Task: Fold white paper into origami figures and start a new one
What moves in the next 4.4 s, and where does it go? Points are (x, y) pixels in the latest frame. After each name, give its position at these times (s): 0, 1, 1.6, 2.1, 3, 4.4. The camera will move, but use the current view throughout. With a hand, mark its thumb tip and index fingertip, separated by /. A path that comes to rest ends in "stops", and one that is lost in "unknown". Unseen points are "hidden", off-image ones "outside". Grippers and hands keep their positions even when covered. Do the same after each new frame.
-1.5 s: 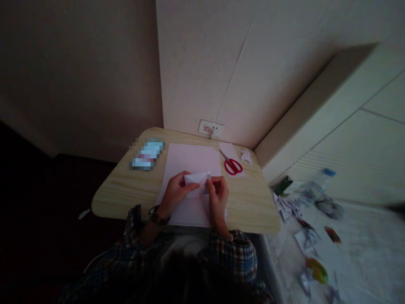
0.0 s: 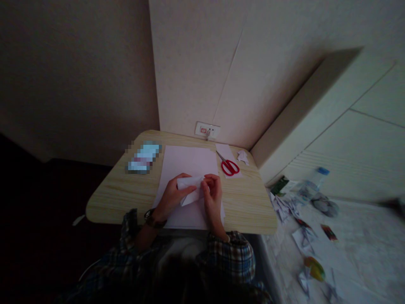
folded white origami paper: (192, 189) (190, 186) (192, 183) (190, 180) (190, 184) (187, 179)
left hand: (197, 186)/(192, 182) (196, 184)/(189, 183) (195, 186)/(189, 176) (192, 181)/(184, 171) (193, 185)/(187, 173) (190, 180)/(182, 169)
right hand: (204, 182)/(206, 178) (200, 182)/(201, 190) (204, 181)/(201, 190) (198, 184)/(199, 189) (201, 183)/(204, 177) (201, 183)/(200, 186)

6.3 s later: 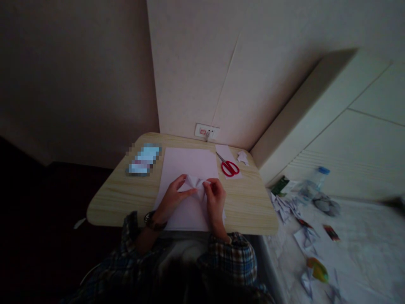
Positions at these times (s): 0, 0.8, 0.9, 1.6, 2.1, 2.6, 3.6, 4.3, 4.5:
folded white origami paper: (195, 185) (192, 186) (193, 186) (191, 190) stops
left hand: (198, 189)/(194, 181) (196, 188)/(192, 184) (196, 188)/(192, 184) (199, 190)/(195, 189) (198, 189)/(195, 188) (196, 188)/(192, 188) (195, 185)/(189, 189) (192, 183)/(191, 183) (192, 183)/(192, 183)

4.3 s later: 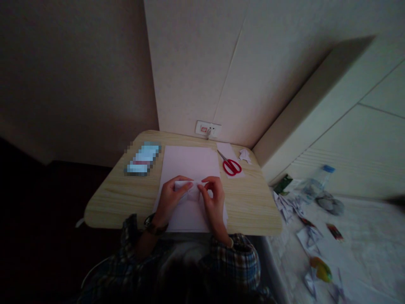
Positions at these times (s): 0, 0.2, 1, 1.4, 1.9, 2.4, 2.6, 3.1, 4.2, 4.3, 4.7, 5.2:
folded white origami paper: (189, 190) (189, 190) (191, 191) (190, 194) (190, 192) (189, 193) (190, 193) (193, 192) (189, 159) (183, 157) (191, 164) (194, 202)
left hand: (193, 183)/(192, 183) (193, 183)/(192, 183) (195, 185)/(194, 185) (194, 184)/(194, 186) (193, 184)/(192, 186) (190, 183)/(191, 185) (192, 184)/(192, 187) (195, 181)/(192, 185) (194, 153)/(186, 157) (188, 151)/(179, 156) (196, 156)/(191, 159) (200, 178)/(192, 188)
right hand: (200, 185)/(203, 183) (201, 185)/(203, 184) (202, 185)/(201, 186) (201, 185)/(201, 187) (201, 185)/(200, 188) (199, 186)/(198, 190) (201, 185)/(200, 191) (204, 181)/(203, 189) (196, 140)/(199, 148) (189, 142)/(192, 149) (201, 152)/(205, 162) (204, 181)/(212, 192)

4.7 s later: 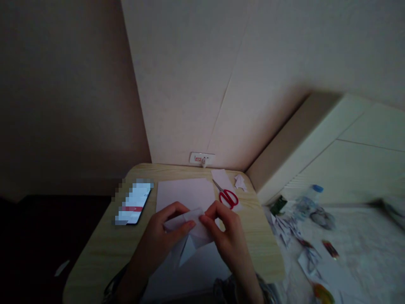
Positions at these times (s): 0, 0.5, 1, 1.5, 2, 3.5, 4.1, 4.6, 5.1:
folded white origami paper: (190, 232) (198, 290) (206, 284) (199, 289) (190, 285) (186, 255) (195, 224) (194, 222) (192, 220)
left hand: (195, 220)/(190, 222) (202, 255)/(195, 269) (211, 262)/(205, 274) (202, 261)/(193, 280) (198, 265)/(192, 262) (191, 242)/(186, 238) (200, 215)/(196, 211) (197, 217)/(194, 214) (195, 213)/(191, 211)
right hand: (200, 214)/(206, 226) (207, 258)/(216, 270) (216, 266)/(223, 276) (210, 267)/(212, 279) (200, 261)/(202, 267) (193, 237)/(195, 243) (201, 211)/(202, 214) (202, 212)/(205, 217) (200, 212)/(202, 221)

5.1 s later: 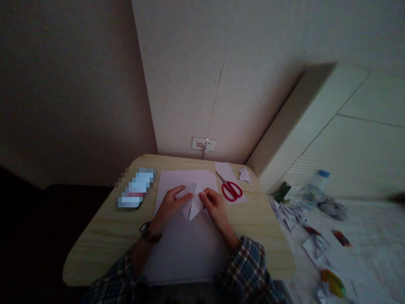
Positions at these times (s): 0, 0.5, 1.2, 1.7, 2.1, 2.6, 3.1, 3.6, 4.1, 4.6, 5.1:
folded white origami paper: (192, 200) (193, 202) (192, 203) (191, 202) (191, 198) (195, 198) (193, 195) (196, 192) (195, 191) (193, 190) (191, 192)
left hand: (195, 193)/(192, 193) (197, 196)/(194, 197) (196, 195)/(195, 197) (194, 194)/(194, 192) (193, 195)/(191, 185) (180, 184)/(186, 178) (191, 193)/(192, 192) (195, 195)/(195, 190) (191, 195)/(192, 192) (188, 190)/(189, 182) (186, 189)/(186, 180)
right hand: (200, 192)/(202, 202) (200, 193)/(203, 203) (197, 195)/(200, 206) (198, 194)/(200, 203) (198, 194)/(198, 200) (200, 194)/(199, 198) (201, 191)/(197, 199) (202, 192)/(207, 197) (202, 192)/(202, 197) (207, 194)/(198, 192) (202, 195)/(193, 190)

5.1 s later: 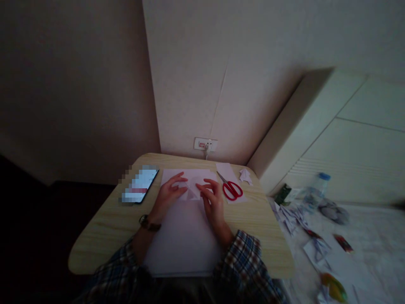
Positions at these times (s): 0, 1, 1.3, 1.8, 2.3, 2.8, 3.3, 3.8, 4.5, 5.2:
folded white origami paper: (192, 189) (195, 190) (193, 191) (194, 193) (192, 195) (193, 196) (194, 197) (193, 199) (193, 199) (190, 203)
left hand: (188, 186)/(187, 178) (194, 192)/(193, 182) (191, 191)/(190, 183) (193, 194)/(194, 187) (193, 193)/(193, 186) (194, 193)/(192, 188) (194, 193)/(190, 193) (195, 197)/(188, 190) (195, 192)/(191, 196) (195, 191)/(192, 193)
right hand: (203, 193)/(194, 187) (198, 191)/(196, 194) (195, 193)/(194, 194) (200, 190)/(199, 195) (198, 193)/(198, 194) (201, 190)/(201, 197) (203, 189)/(202, 196) (200, 191)/(201, 197) (196, 194)/(198, 198) (195, 194)/(198, 200)

